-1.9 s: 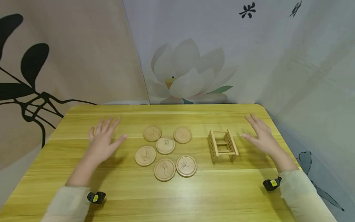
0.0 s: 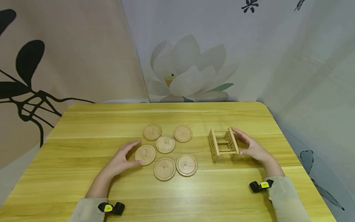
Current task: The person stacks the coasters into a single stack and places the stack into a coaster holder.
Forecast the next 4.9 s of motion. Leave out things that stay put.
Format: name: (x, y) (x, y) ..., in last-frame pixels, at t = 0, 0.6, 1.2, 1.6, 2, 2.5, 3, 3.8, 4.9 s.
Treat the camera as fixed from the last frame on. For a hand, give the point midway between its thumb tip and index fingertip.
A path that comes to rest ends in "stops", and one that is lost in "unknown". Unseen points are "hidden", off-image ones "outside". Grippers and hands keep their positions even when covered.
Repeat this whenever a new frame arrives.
round wooden coaster: (145, 155) (145, 155) (145, 155) (145, 155) (144, 155) (143, 155) (145, 154) (157, 163) (163, 168)
left hand: (139, 151) (140, 154) (141, 156) (141, 156) (141, 156) (140, 154) (142, 155) (153, 164) (160, 168)

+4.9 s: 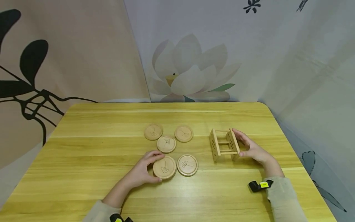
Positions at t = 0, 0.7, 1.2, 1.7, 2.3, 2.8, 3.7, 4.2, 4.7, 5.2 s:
left hand: (161, 167) (162, 168) (161, 168) (161, 168) (153, 152) (146, 138) (149, 132) stops

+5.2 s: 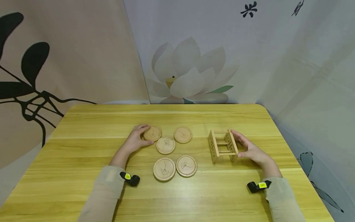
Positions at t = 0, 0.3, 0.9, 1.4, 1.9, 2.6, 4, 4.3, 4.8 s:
round wooden coaster: (153, 133) (152, 134) (148, 133) (148, 137) (152, 145) (158, 159) (163, 168) stops
left hand: (149, 133) (149, 134) (146, 132) (146, 136) (150, 145) (156, 160) (161, 169) unknown

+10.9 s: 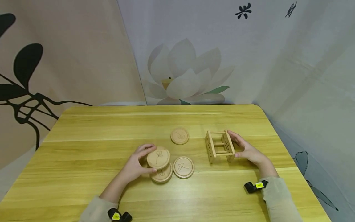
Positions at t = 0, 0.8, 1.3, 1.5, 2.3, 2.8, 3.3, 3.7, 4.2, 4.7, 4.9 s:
round wooden coaster: (159, 158) (160, 165) (160, 168) (160, 168) (160, 169) (160, 169) (160, 172) stops
left hand: (154, 158) (156, 166) stops

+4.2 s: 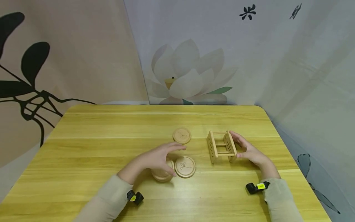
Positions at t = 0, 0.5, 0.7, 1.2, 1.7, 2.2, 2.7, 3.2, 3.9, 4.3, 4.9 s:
round wooden coaster: (185, 166) (185, 166) (185, 166) (187, 167) (187, 168) (189, 167) (187, 161) (183, 159) (174, 164) (169, 166) (162, 167)
left hand: (179, 161) (185, 165) (185, 166) (185, 168) (186, 169) (187, 166) (186, 162) (182, 160) (173, 163) (169, 166) (162, 167)

